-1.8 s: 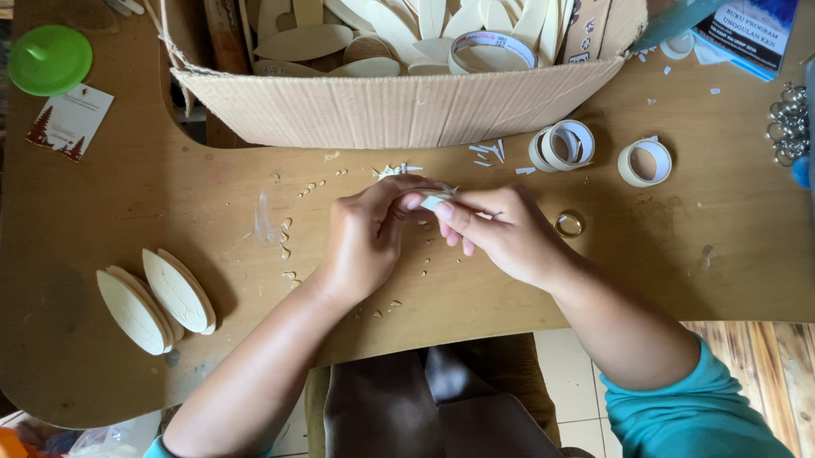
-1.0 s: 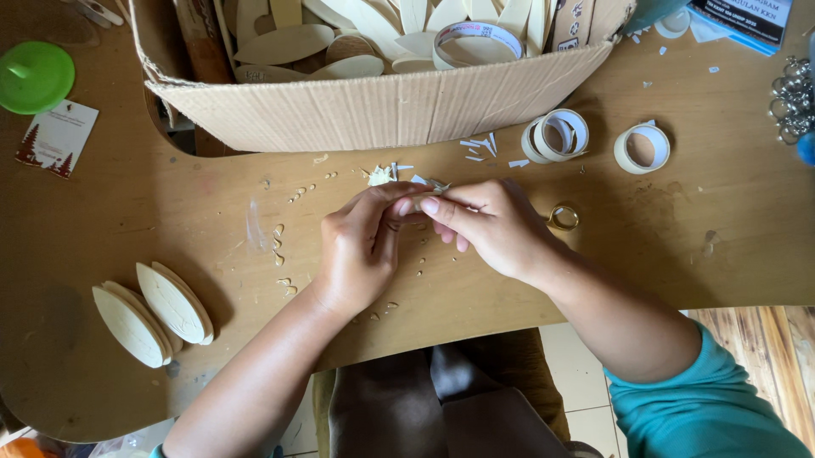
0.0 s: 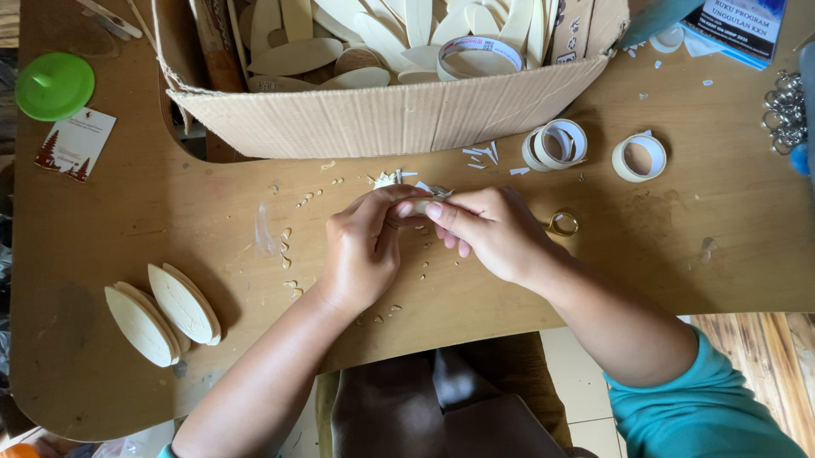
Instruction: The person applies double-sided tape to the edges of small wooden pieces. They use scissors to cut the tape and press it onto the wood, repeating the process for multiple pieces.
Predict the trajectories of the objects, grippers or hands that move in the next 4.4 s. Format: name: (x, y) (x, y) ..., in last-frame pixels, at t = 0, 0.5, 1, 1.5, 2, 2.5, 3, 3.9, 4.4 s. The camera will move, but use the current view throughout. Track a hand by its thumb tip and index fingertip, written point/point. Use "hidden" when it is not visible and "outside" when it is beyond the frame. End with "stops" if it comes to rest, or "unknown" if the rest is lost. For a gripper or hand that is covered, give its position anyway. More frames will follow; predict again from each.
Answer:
small roll of double-sided tape: hidden hidden (462, 212) (462, 210) (469, 204) (470, 202) (471, 197) (474, 201) (466, 208)
left hand: (404, 200)/(418, 195) (420, 203)/(422, 196) (416, 210)/(426, 179) (423, 207)/(437, 186) (403, 200)/(431, 185) (407, 201)/(428, 183) (412, 196)/(427, 187) (412, 205)/(422, 198) (423, 214)/(438, 211)
right hand: (433, 208)/(436, 241) (432, 201)/(435, 231) (425, 206)/(454, 233) (428, 204)/(445, 218) (448, 218)/(448, 205) (445, 210)/(448, 203) (451, 204)/(457, 191) (445, 203)/(466, 192) (436, 214)/(452, 187)

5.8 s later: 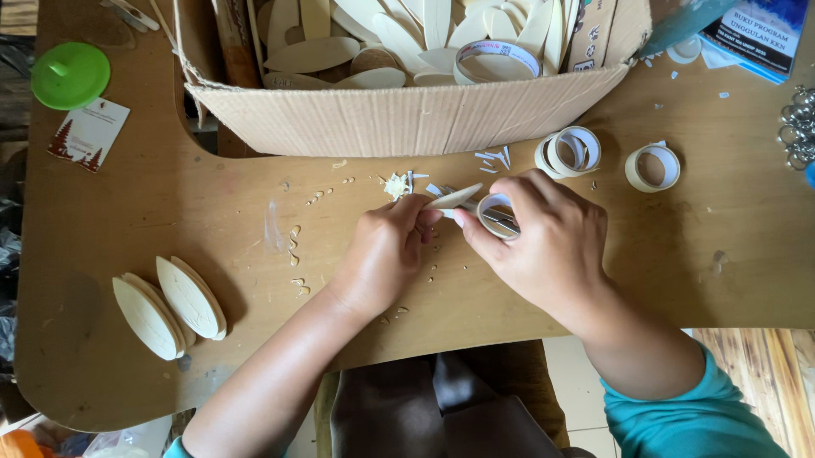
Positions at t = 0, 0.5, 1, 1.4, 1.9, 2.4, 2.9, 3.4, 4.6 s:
oval wooden piece: (447, 200) (446, 201) (441, 208) (435, 212) (439, 212) (433, 204) stops
small roll of double-sided tape: (498, 216) (499, 203) (498, 197) (495, 194) (490, 197) (484, 193) (484, 190) (490, 199) (486, 199)
left hand: (432, 211)/(432, 217) (435, 213)/(433, 222) (433, 214)/(433, 226) (442, 223)/(432, 215) (437, 230)/(449, 216) (433, 210)/(439, 199) (424, 200)/(431, 205) (437, 206)/(436, 211) (432, 210)/(429, 190)
right hand: (460, 218)/(494, 196) (463, 206)/(498, 188) (462, 202)/(495, 184) (454, 203)/(492, 181) (451, 208)/(486, 179) (446, 212)/(474, 174) (462, 215)/(468, 163) (470, 210)/(475, 178) (458, 212)/(473, 170)

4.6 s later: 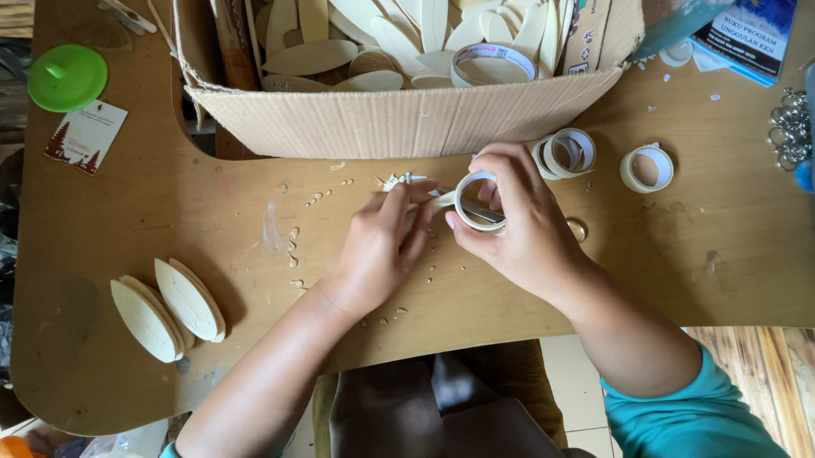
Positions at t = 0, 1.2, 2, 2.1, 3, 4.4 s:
oval wooden piece: (429, 207) (442, 226) (434, 233) (437, 230) (445, 222) (434, 281)
small roll of double-sided tape: (481, 201) (484, 199) (486, 185) (489, 183) (502, 165) (456, 189)
left hand: (429, 213)/(426, 193) (447, 228)/(445, 241) (435, 229)/(466, 225) (440, 234)/(470, 225) (422, 241)/(464, 208) (440, 262)/(443, 240)
right hand: (454, 214)/(469, 173) (461, 226)/(455, 181) (473, 205)/(458, 169) (473, 204)/(458, 168) (478, 180)/(474, 147) (466, 187)/(450, 164)

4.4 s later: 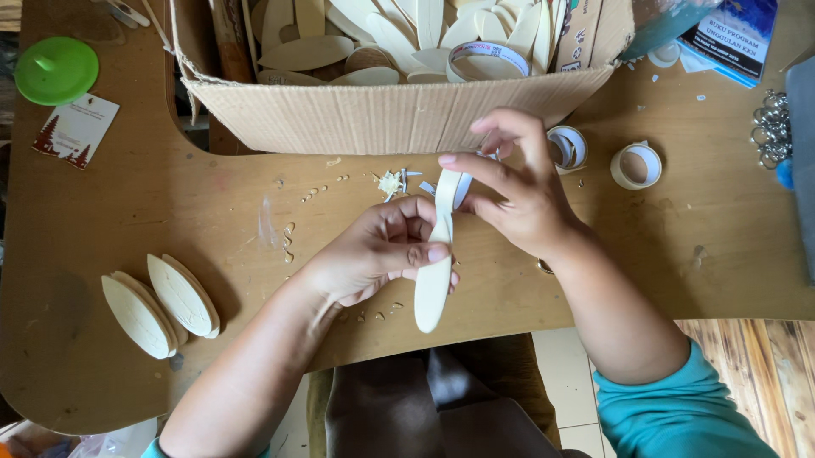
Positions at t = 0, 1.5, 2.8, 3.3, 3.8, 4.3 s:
oval wooden piece: (433, 275) (437, 275) (432, 245) (429, 242) (432, 248) (436, 256)
small roll of double-sided tape: (453, 184) (462, 178) (435, 162) (431, 152) (429, 154) (437, 158)
gold-handled metal scissors: (542, 265) (542, 265) (516, 224) (517, 242) (537, 297) (486, 300)
left hand: (438, 256)/(441, 235) (463, 261)/(472, 221) (449, 225)/(453, 192) (445, 224)/(448, 188) (438, 230)/(446, 191) (445, 240)/(453, 200)
right hand: (463, 184)/(448, 160) (469, 156)/(491, 155) (554, 255)/(552, 238) (563, 289)/(558, 269) (544, 386)/(539, 347) (486, 375)/(498, 344)

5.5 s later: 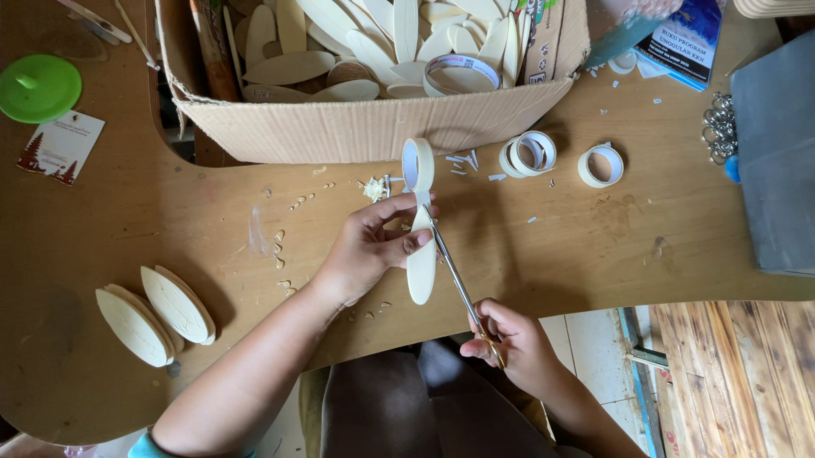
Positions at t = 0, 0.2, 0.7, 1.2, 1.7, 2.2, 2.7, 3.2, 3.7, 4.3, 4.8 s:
oval wooden piece: (420, 257) (419, 256) (419, 258) (419, 260) (418, 262) (408, 270) (403, 278) (401, 282) (397, 294) (391, 280) (389, 265)
small roll of double-sided tape: (418, 165) (417, 164) (421, 166) (423, 168) (422, 167) (437, 179) (448, 199) (451, 206) (455, 220) (421, 183) (415, 183)
gold-handled metal scissors: (462, 288) (463, 288) (467, 288) (469, 287) (471, 289) (548, 287) (530, 251) (520, 237) (522, 233) (510, 244) (481, 228)
left hand: (426, 237)/(432, 200) (427, 238)/(433, 202) (427, 241)/(434, 202) (427, 243)/(435, 209) (428, 243)/(434, 202) (422, 256)/(438, 219) (414, 270)/(445, 235) (414, 273)/(439, 238) (414, 284)/(440, 251) (403, 266)/(430, 218) (407, 253)/(424, 204)
right hand: (459, 344)/(480, 340) (460, 340)/(482, 340) (469, 343)/(487, 336) (468, 339)/(494, 338) (474, 347)/(493, 336) (577, 343)/(569, 318) (570, 295)/(580, 273) (564, 273)/(588, 242) (566, 258)/(575, 237) (564, 269)/(568, 261) (525, 274)/(519, 235)

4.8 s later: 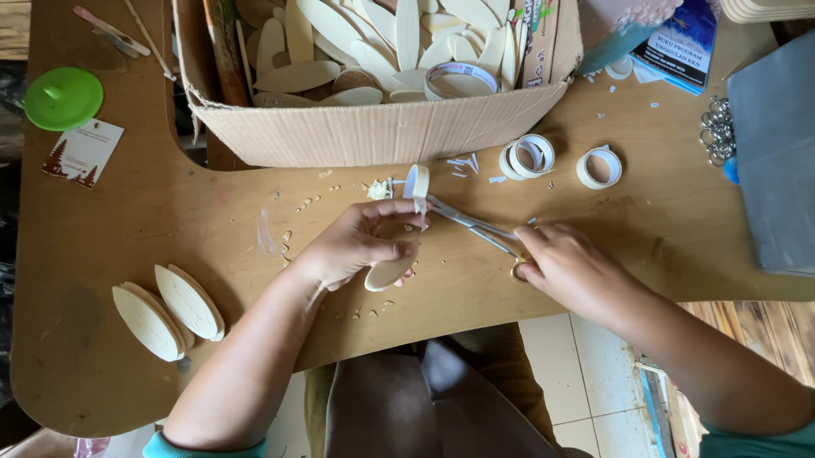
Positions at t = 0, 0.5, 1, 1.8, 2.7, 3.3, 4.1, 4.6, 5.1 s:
oval wooden piece: (391, 265) (391, 262) (391, 256) (404, 230) (429, 212) (421, 210) (418, 220) (421, 215) (419, 222)
small roll of double-sided tape: (416, 186) (421, 188) (432, 197) (424, 185) stops
left hand: (408, 254)/(425, 207) (413, 252)/(429, 219) (407, 249)/(419, 223) (413, 219)/(404, 190) (425, 220)/(429, 207) (424, 225)/(420, 216) (416, 225)/(429, 208) (418, 219)/(432, 223) (411, 213)/(418, 245)
right hand: (525, 275)/(519, 237) (510, 256)/(503, 232) (449, 200)/(441, 190) (437, 200)/(433, 196) (431, 226)/(426, 186) (437, 198)/(438, 180) (439, 198)/(437, 188) (427, 203)/(440, 196) (433, 196)/(445, 199)

